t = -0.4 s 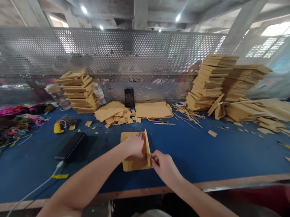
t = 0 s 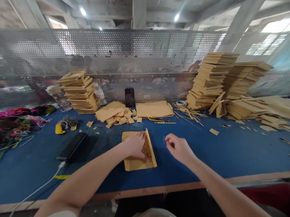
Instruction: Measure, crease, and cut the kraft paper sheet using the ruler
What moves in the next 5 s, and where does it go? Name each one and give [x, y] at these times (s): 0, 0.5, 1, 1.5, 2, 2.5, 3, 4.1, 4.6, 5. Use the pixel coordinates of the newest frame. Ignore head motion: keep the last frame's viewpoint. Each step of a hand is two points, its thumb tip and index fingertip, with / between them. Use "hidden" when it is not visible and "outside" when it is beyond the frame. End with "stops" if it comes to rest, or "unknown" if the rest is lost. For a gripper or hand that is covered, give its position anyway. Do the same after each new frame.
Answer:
kraft paper sheet: [138, 151] [138, 151] [139, 150] [138, 145] [138, 144] [138, 144] [137, 146] [132, 150] stops
clear plastic ruler: [147, 152] [146, 154] [148, 158] [151, 150] [145, 141] [151, 124] [144, 134] [145, 142] [143, 143] [142, 144]
small metal blade: [165, 140] [172, 133] hidden hidden hidden hidden hidden hidden [168, 130] [168, 130]
left hand: [148, 160]/[146, 135] [146, 160]/[143, 139] [143, 151]/[141, 144] [139, 146]/[142, 142] [138, 142]/[140, 134] [137, 141]/[139, 132] [137, 145]/[140, 133] [131, 133]/[134, 131] [134, 142]/[137, 131] [132, 139]/[136, 133]
right hand: [168, 144]/[166, 144] [172, 133]/[170, 133] [153, 148]/[150, 138] [151, 131]/[148, 130] [154, 149]/[152, 149] [157, 128]/[155, 128] [149, 139]/[145, 137] [146, 150]/[144, 144] [146, 149]/[140, 141] [143, 152]/[139, 142]

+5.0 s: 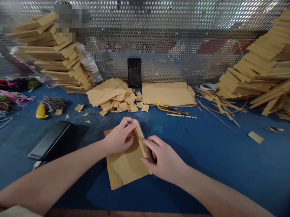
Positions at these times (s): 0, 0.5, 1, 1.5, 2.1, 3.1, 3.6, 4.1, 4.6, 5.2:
left hand: [131, 136]/[138, 128] [134, 134]/[137, 129] [139, 141]/[136, 128] [138, 140]/[135, 126] [138, 141]/[136, 124] [139, 149]/[135, 126] [141, 157]/[133, 125] [140, 159]/[133, 132] [141, 163]/[134, 133] [140, 160]/[132, 135]
right hand: [146, 158]/[140, 142] [142, 159]/[138, 143] [147, 156]/[141, 142] [148, 162]/[141, 145] [147, 165]/[140, 146] [145, 161]/[140, 141] [144, 162]/[139, 144] [143, 162]/[138, 144] [142, 163]/[139, 145] [141, 169]/[137, 147]

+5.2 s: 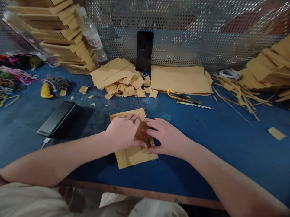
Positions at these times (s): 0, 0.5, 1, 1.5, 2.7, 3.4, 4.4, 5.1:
left hand: [145, 145]/[138, 121] [142, 135]/[141, 117] [144, 140]/[142, 115] [146, 144]/[143, 116] [147, 147]/[144, 114] [146, 147]/[143, 114] unknown
right hand: [146, 153]/[143, 132] [145, 152]/[146, 136] [146, 142]/[144, 136] [148, 142]/[142, 134] [148, 144]/[144, 127] [148, 144]/[143, 126] [200, 122]/[203, 123] [198, 124]/[199, 118]

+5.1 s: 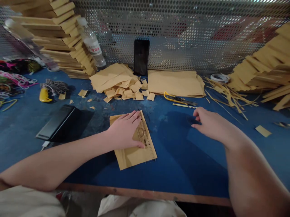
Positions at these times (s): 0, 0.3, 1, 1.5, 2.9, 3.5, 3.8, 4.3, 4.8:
small metal blade: [191, 119] [164, 121] [148, 121] [142, 107] [142, 111] hidden hidden hidden hidden
right hand: [193, 124]/[194, 118] [163, 125]/[162, 120] [147, 124]/[150, 123] [143, 109]/[145, 109] [147, 114]/[142, 111] [146, 117]/[143, 115] [149, 123]/[145, 121] [153, 139]/[148, 135] [164, 166]/[154, 157]

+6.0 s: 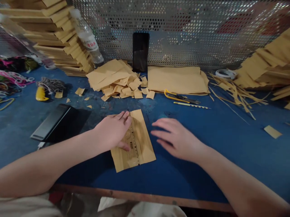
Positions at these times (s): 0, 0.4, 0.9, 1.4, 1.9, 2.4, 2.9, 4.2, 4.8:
clear plastic ruler: [132, 142] [132, 142] [132, 140] [142, 138] [144, 144] stops
left hand: [126, 150]/[130, 117] [126, 150]/[130, 118] [127, 150]/[130, 116] [142, 148]/[138, 116] [142, 155]/[142, 120] [144, 158]/[147, 121] [143, 159]/[147, 121] [141, 158]/[146, 121] [141, 159]/[146, 121]
right hand: [159, 138]/[152, 134] [149, 161]/[151, 156] [158, 149]/[154, 141] [158, 138]/[155, 130] [157, 153]/[153, 151] [157, 138]/[152, 133] [158, 137]/[153, 131] [150, 148]/[149, 132] [145, 152]/[147, 132]

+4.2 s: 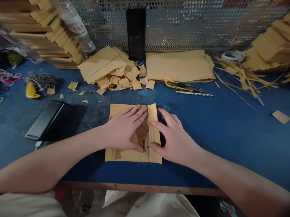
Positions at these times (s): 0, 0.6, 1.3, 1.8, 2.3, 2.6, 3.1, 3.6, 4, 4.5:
right hand: [152, 141]/[150, 124] [147, 145]/[148, 125] [147, 146]/[148, 125] [148, 146]/[148, 125] [148, 146]/[148, 125] [148, 145]/[149, 126] [151, 141]/[149, 126] stops

